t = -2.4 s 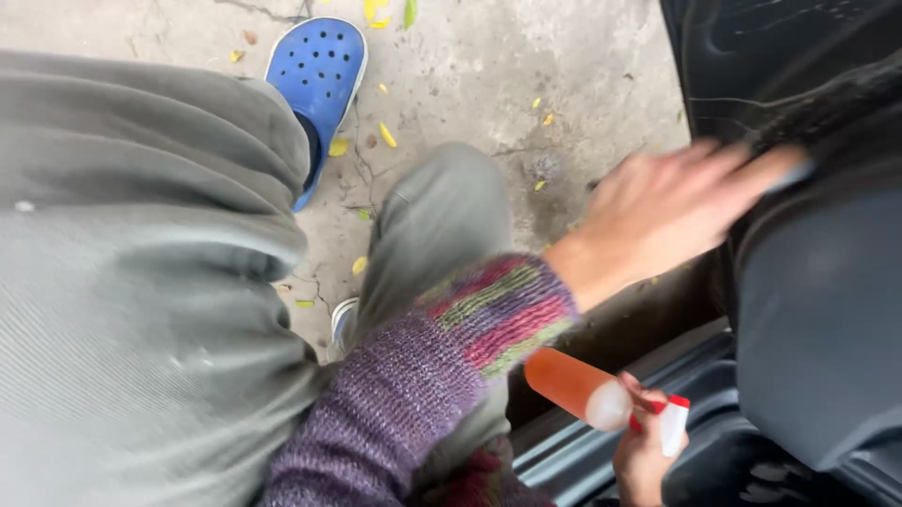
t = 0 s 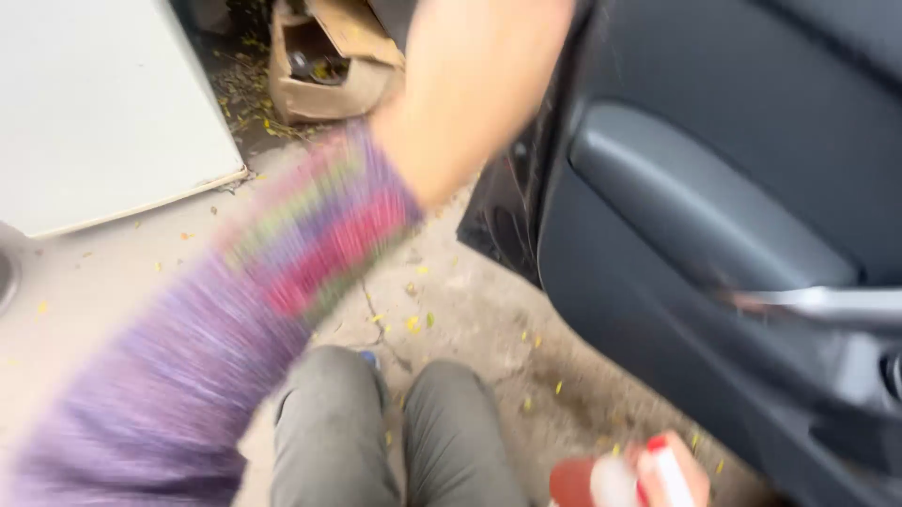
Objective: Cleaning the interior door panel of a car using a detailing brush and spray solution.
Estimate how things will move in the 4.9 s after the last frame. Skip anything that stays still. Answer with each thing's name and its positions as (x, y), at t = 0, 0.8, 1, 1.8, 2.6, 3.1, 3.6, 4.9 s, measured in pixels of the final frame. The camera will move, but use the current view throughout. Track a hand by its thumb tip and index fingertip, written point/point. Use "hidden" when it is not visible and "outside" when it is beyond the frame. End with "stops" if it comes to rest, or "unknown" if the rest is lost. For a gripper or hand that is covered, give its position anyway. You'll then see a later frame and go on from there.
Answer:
spray bottle with orange liquid: (617, 482) (901, 500) outside (808, 392) outside outside outside outside
black detailing brush: hidden (521, 429) (526, 463) (554, 378) (844, 205) outside outside (746, 380)
left hand: (511, 97)/(507, 104) (504, 440)/(536, 413) (534, 471)/(537, 456) (558, 388)/(554, 392) (874, 235)/(867, 232) outside outside (745, 356)/(735, 356)
right hand: (658, 487)/(649, 485) outside outside (790, 243)/(789, 290) outside outside outside outside

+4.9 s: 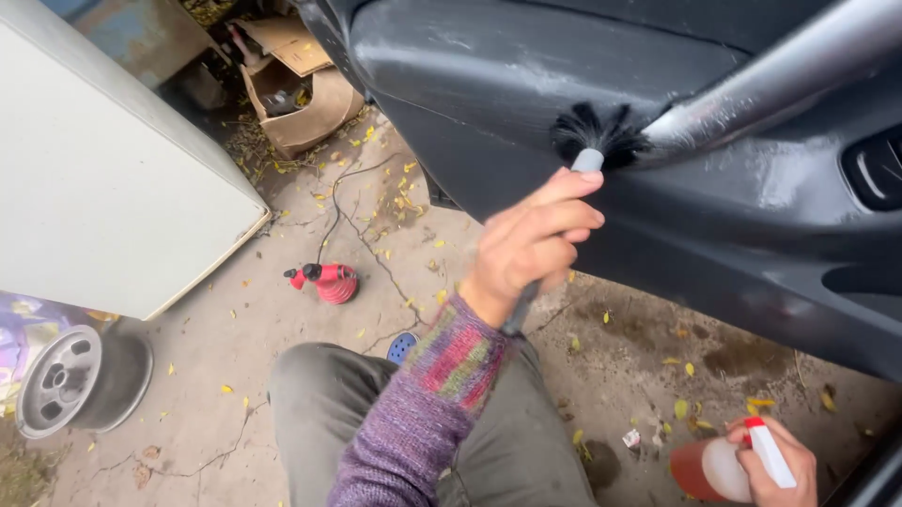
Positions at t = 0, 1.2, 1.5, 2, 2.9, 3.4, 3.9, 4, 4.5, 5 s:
spray bottle with orange liquid: (724, 468) (724, 443) (695, 434) (693, 449) (745, 294) (895, 316) (889, 476) (900, 494) (891, 504) (843, 479)
black detailing brush: (557, 225) hidden hidden (282, 142) (513, 225) outside (645, 103) (777, 57) outside (686, 179)
left hand: (545, 203)/(540, 207) (598, 28)/(597, 32) (691, 84)/(686, 80) (288, 115)/(287, 126) (546, 212)/(512, 231) outside (715, 55)/(717, 59) (809, 26)/(835, 9) outside (677, 188)/(693, 182)
right hand: (745, 447)/(733, 435) (743, 423)/(733, 414) (709, 423)/(700, 413) (732, 454)/(729, 438) (801, 191)/(774, 237) outside/(892, 237) outside outside outside outside/(855, 456)

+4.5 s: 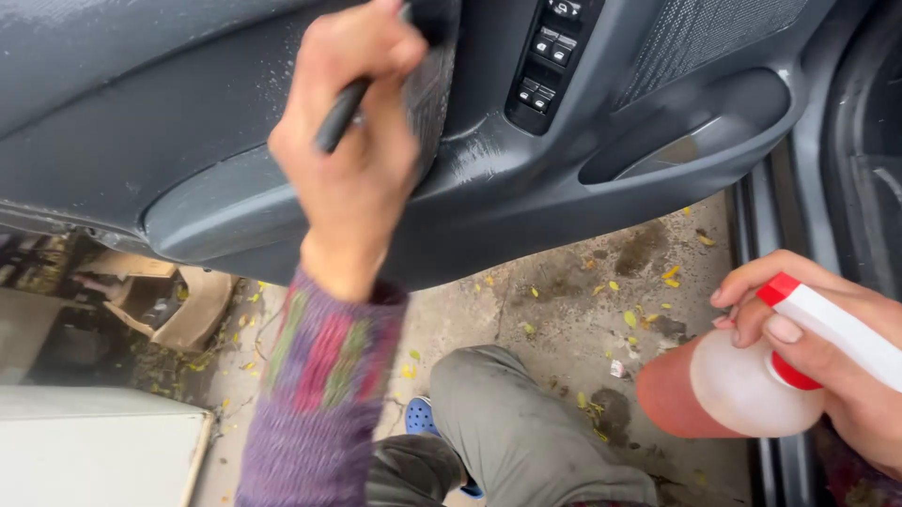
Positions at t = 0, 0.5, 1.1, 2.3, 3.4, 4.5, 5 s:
spray bottle with orange liquid: (747, 383) (714, 379) (573, 252) (382, 318) (590, 389) (580, 395) (602, 401)
black detailing brush: (374, 73) (481, 205) (430, 399) (161, 154) (298, 134) (291, 116) (406, 93)
left hand: (410, 54)/(413, 51) (481, 213)/(485, 206) (451, 390)/(441, 405) (142, 172)/(132, 183) (269, 181)/(272, 166) (310, 84)/(304, 80) (392, 63)/(387, 61)
right hand: (777, 319)/(751, 338) (735, 330)/(716, 354) (592, 165)/(576, 180) (333, 224)/(354, 248) (609, 340)/(602, 332) (609, 368)/(606, 381) (614, 378)/(609, 381)

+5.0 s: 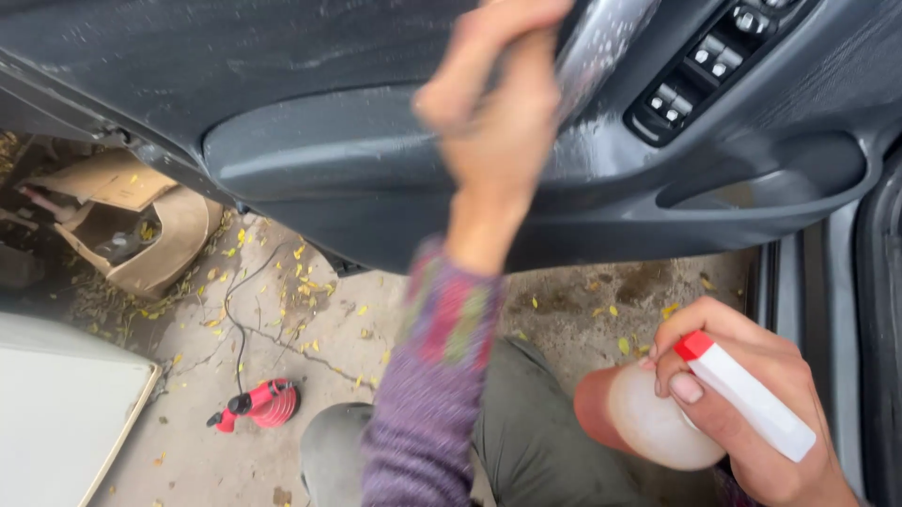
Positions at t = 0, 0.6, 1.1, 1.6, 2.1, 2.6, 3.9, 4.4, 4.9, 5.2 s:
spray bottle with orange liquid: (665, 413) (645, 407) (650, 405) (663, 363) (514, 304) (538, 120) hidden hidden hidden hidden
black detailing brush: (500, 63) (488, 63) (236, 146) (225, 294) (208, 207) (170, 474) outside outside (281, 419) (406, 362)
left hand: (490, 28)/(491, 23) (474, 38)/(476, 34) (310, 109)/(310, 111) (230, 253)/(220, 267) (222, 183)/(203, 190) (215, 415)/(190, 430) outside outside (328, 397)/(312, 429) (446, 351)/(430, 371)
right hand: (685, 389)/(670, 392) (659, 382)/(648, 385) (685, 365)/(673, 368) (737, 305)/(728, 327) (549, 234)/(530, 227) (538, 13)/(537, 52) unknown

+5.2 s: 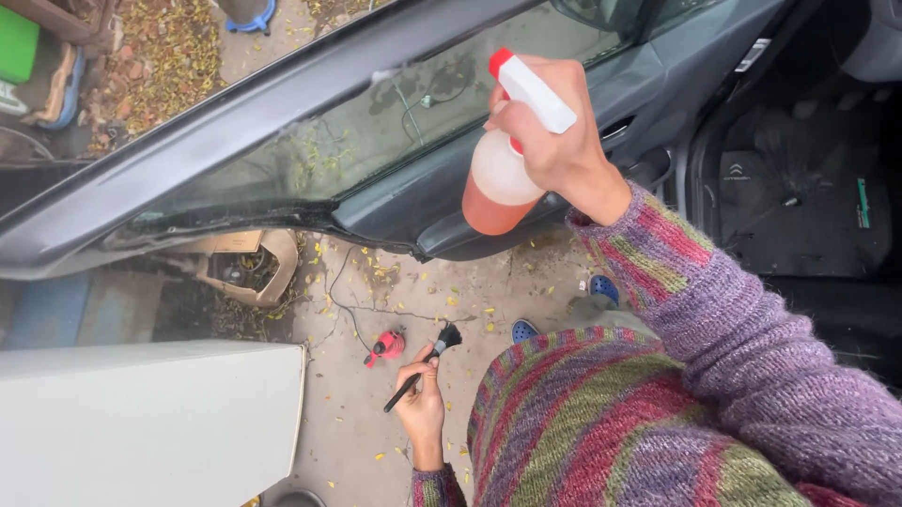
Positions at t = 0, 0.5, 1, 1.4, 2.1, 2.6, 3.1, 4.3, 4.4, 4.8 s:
spray bottle with orange liquid: (507, 163) (617, 122) (623, 129) (613, 133) (604, 145) (630, 214) (639, 300) (621, 294) (627, 301) (627, 298)
black detailing brush: (423, 368) (466, 340) (497, 332) (494, 332) (495, 341) (336, 321) (311, 283) (324, 311) (322, 308) (312, 293)
left hand: (433, 363)/(429, 369) (476, 340)/(474, 348) (508, 328)/(505, 333) (506, 328)/(505, 334) (505, 336)/(504, 342) (346, 305)/(349, 303) (316, 250)/(313, 250) (311, 263)/(316, 257) (325, 261)/(329, 252) (292, 272)/(291, 271)
right hand: (506, 115)/(504, 118) (625, 68)/(620, 81) (623, 80)/(618, 92) (616, 78)/(609, 97) (592, 92)/(597, 111) (641, 183)/(633, 181) (654, 274)/(632, 272) (647, 286)/(618, 278) stops

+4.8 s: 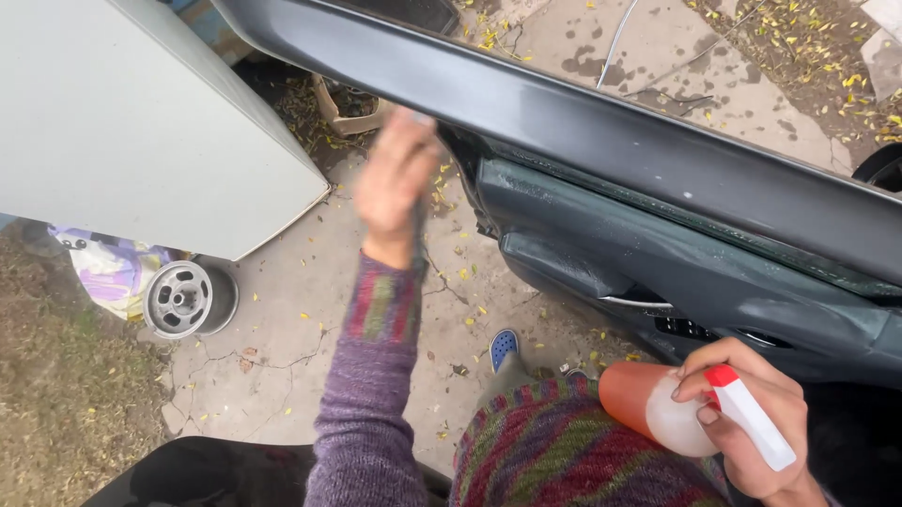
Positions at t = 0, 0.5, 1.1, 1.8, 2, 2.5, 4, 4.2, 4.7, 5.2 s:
spray bottle with orange liquid: (679, 410) (669, 395) (663, 392) (670, 397) (659, 405) (611, 359) (718, 379) (756, 372) (858, 435) (848, 453)
black detailing brush: (420, 176) (410, 164) (487, 146) (497, 188) (502, 210) (396, 127) (316, 89) (605, 168) (553, 100) (828, 222)
left hand: (419, 143)/(421, 142) (419, 140)/(418, 141) (496, 160)/(505, 152) (500, 186)/(513, 175) (505, 181)/(515, 175) (423, 110)/(391, 120) (397, 52)/(396, 46) (599, 157)/(611, 150) (636, 124)/(617, 130) (877, 201)/(839, 200)
right hand: (705, 410)/(683, 391) (716, 408)/(694, 386) (713, 410)/(691, 383) (705, 420)/(684, 393) (691, 410)/(676, 388) (666, 344)/(647, 347) (790, 353)/(775, 357) (864, 373)/(828, 376) outside outside

